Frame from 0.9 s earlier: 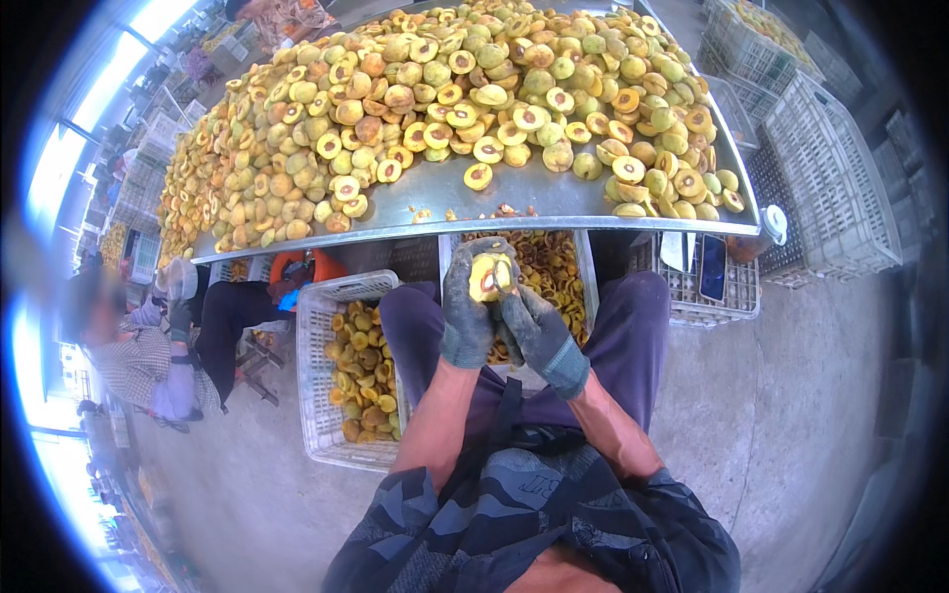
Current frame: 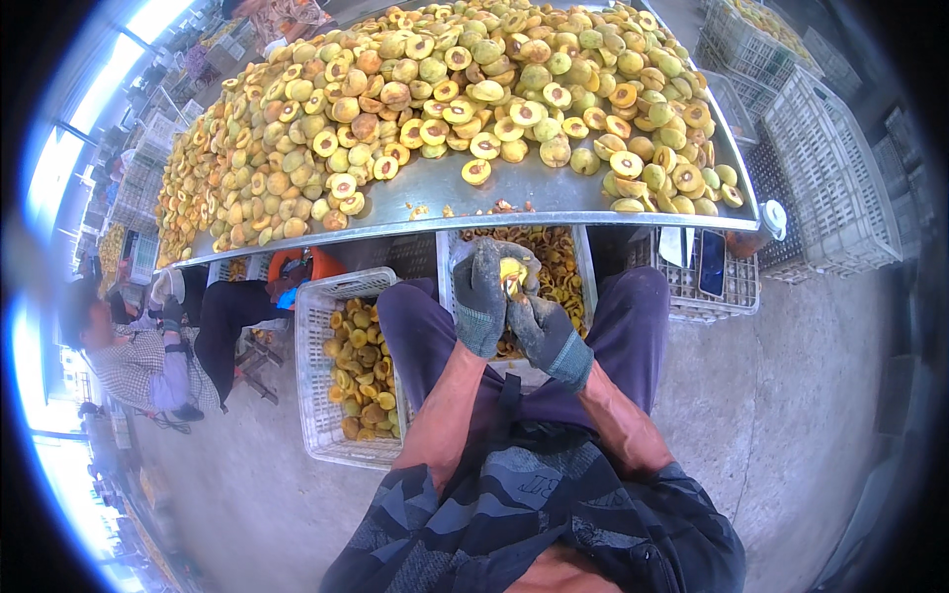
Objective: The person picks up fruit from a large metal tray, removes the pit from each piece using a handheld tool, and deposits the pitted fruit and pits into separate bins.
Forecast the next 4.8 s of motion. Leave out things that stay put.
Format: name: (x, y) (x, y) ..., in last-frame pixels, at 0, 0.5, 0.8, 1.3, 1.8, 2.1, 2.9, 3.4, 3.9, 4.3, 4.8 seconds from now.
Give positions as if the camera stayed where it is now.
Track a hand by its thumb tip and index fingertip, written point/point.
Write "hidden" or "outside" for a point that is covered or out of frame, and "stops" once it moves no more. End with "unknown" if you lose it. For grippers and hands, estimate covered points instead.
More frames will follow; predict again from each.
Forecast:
yellow peach half: (512, 273) (522, 276) (523, 280) (526, 290) (518, 274) (369, 273) hidden hidden hidden hidden hidden
yellow peach half: (476, 172) (476, 172) (476, 172) (476, 172) (476, 172) (476, 172) (471, 174) (491, 199) (513, 250) (511, 261) (514, 261)
metal pitting tool: (513, 291) (518, 297) (518, 299) (514, 306) (522, 302) (534, 290) (525, 292) (528, 280) (519, 273) (516, 273) (512, 276)
left hand: (493, 246)/(525, 258) (505, 252)/(534, 265) (509, 257)/(533, 268) (519, 266)/(540, 284) (498, 242)/(528, 258) (367, 261)/(367, 258) (468, 176)/(441, 167) (491, 197)/(496, 181) (508, 247)/(508, 217) (480, 236)/(513, 232) (487, 231)/(523, 241)
right hand: (515, 304)/(506, 323) (519, 310)/(517, 338) (520, 315)/(520, 343) (525, 320)/(513, 336) (541, 300)/(534, 333) (546, 283)/(538, 324) (529, 298)/(519, 326) (534, 293)/(526, 314) (525, 281)/(516, 287) (518, 283)/(505, 290) (512, 288)/(503, 306)

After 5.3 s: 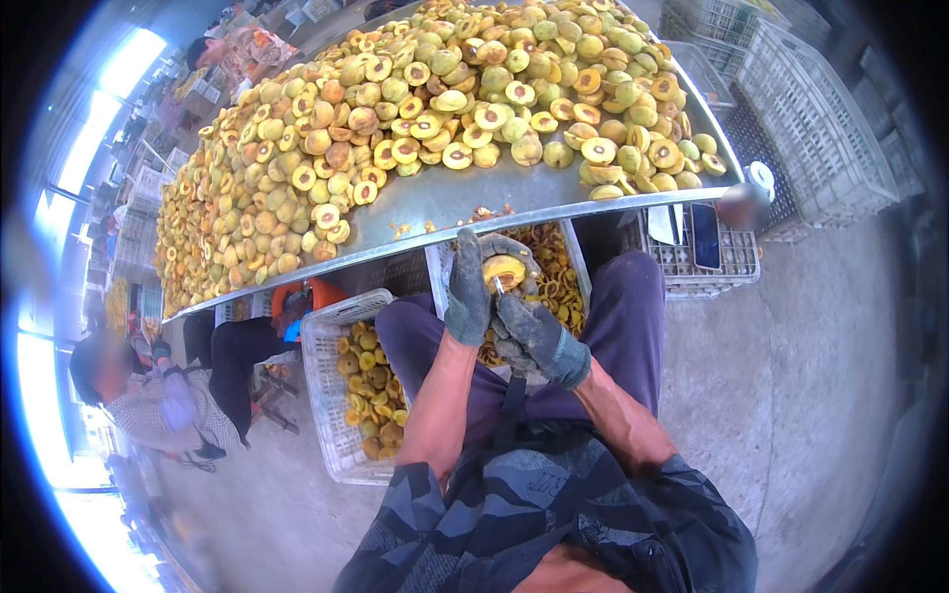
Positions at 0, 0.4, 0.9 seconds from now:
yellow peach half: (503, 273) (497, 284) (479, 278)
left hand: (463, 231)/(521, 254) (453, 249)/(507, 269) (432, 239)/(476, 251)

